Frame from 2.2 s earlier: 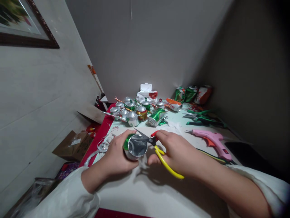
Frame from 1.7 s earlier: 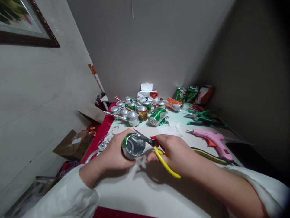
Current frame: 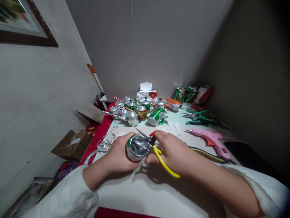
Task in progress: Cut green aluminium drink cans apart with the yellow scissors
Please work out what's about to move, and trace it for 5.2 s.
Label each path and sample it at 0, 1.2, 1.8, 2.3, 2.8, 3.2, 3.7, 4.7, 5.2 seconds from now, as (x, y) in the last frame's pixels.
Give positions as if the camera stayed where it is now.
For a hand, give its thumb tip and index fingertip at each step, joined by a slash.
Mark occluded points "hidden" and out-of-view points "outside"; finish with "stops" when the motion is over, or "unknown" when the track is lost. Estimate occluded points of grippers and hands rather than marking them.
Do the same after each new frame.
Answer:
left hand: (145, 159)/(144, 143) (145, 157)/(143, 142) (144, 160)/(143, 146) (144, 160)/(142, 150) (140, 154)/(144, 138) (140, 157)/(141, 139) (145, 159)/(142, 143) (141, 155)/(141, 141) (142, 157)/(141, 140)
right hand: (142, 159)/(155, 146) (144, 156)/(156, 147) (142, 164)/(153, 146) (143, 159)/(158, 151) (146, 164)/(158, 146) (142, 165)/(156, 146) (143, 157)/(158, 149) (143, 160)/(157, 147) (144, 156)/(159, 151)

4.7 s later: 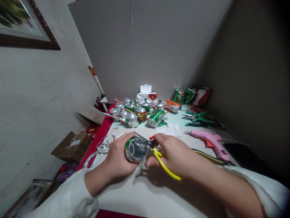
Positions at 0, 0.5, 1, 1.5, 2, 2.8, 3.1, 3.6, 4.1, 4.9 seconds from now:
left hand: (141, 156)/(141, 142) (142, 158)/(140, 141) (143, 159)/(142, 142) (144, 161)/(143, 145) (142, 159)/(142, 142) (140, 159)/(140, 143) (144, 160)/(141, 145) (143, 157)/(139, 133) (144, 159)/(142, 143) (144, 156)/(142, 142)
right hand: (143, 161)/(156, 148) (144, 157)/(158, 152) (142, 161)/(154, 147) (143, 159)/(156, 150) (142, 156)/(153, 150) (143, 171)/(153, 147) (141, 165)/(154, 148) (144, 153)/(155, 148) (141, 165)/(153, 146) (142, 156)/(154, 149)

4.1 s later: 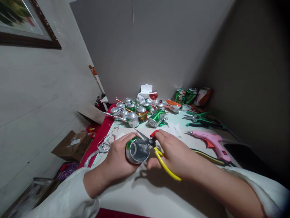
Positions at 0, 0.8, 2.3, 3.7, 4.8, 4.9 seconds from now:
left hand: (144, 159)/(143, 143) (145, 156)/(143, 142) (141, 161)/(142, 145) (146, 158)/(137, 128) (140, 167)/(144, 147) (140, 167)/(144, 147)
right hand: (142, 165)/(154, 146) (143, 156)/(155, 149) (147, 164)/(150, 154) (142, 159)/(153, 147) (143, 171)/(152, 148) (143, 171)/(154, 149)

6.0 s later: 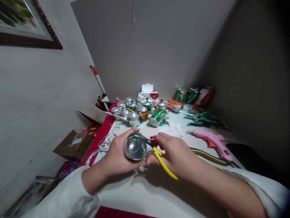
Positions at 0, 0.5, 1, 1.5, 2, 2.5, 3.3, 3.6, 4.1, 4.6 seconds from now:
left hand: (146, 158)/(140, 132) (146, 164)/(143, 147) (145, 157)/(143, 137) (143, 164)/(141, 148) (144, 161)/(144, 140) (145, 167)/(143, 148) (144, 162)/(137, 125) (147, 164)/(146, 145) (145, 162)/(146, 145) (145, 159)/(143, 144)
right hand: (142, 158)/(155, 148) (143, 163)/(157, 151) (143, 160)/(153, 145) (145, 158)/(155, 145) (145, 155)/(157, 147) (143, 163)/(153, 142) (146, 153)/(156, 143) (144, 161)/(154, 145) (144, 158)/(155, 144) (143, 162)/(153, 143)

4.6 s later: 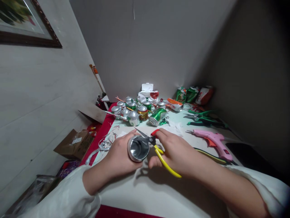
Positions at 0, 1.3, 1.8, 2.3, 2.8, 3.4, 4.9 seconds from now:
open-ended green aluminium can: (138, 148) (135, 143) (136, 144) (136, 145) (138, 147) (137, 148) (139, 150)
left hand: (145, 158)/(144, 143) (139, 152)/(137, 130) (142, 153)/(137, 133) (144, 153)/(137, 135) (144, 156)/(139, 135) (146, 157)/(141, 139) (146, 160)/(144, 142)
right hand: (144, 161)/(154, 142) (143, 165)/(154, 145) (143, 158)/(156, 146) (144, 154)/(158, 150) (144, 161)/(155, 141) (145, 156)/(158, 147) (148, 157)/(159, 148)

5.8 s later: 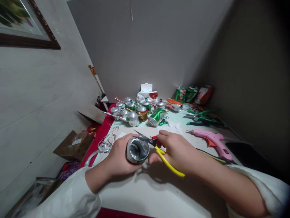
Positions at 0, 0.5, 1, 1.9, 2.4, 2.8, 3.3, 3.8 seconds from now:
left hand: (143, 160)/(142, 141) (142, 165)/(144, 146) (142, 165)/(144, 143) (143, 161)/(146, 144) (143, 162)/(146, 143) (142, 165)/(146, 147) (143, 158)/(144, 141) (143, 163)/(145, 147)
right hand: (146, 160)/(158, 149) (148, 168)/(156, 147) (147, 159)/(159, 149) (145, 158)/(158, 147) (147, 162)/(156, 145) (146, 158)/(158, 149) (145, 154)/(155, 144) (143, 160)/(155, 145)

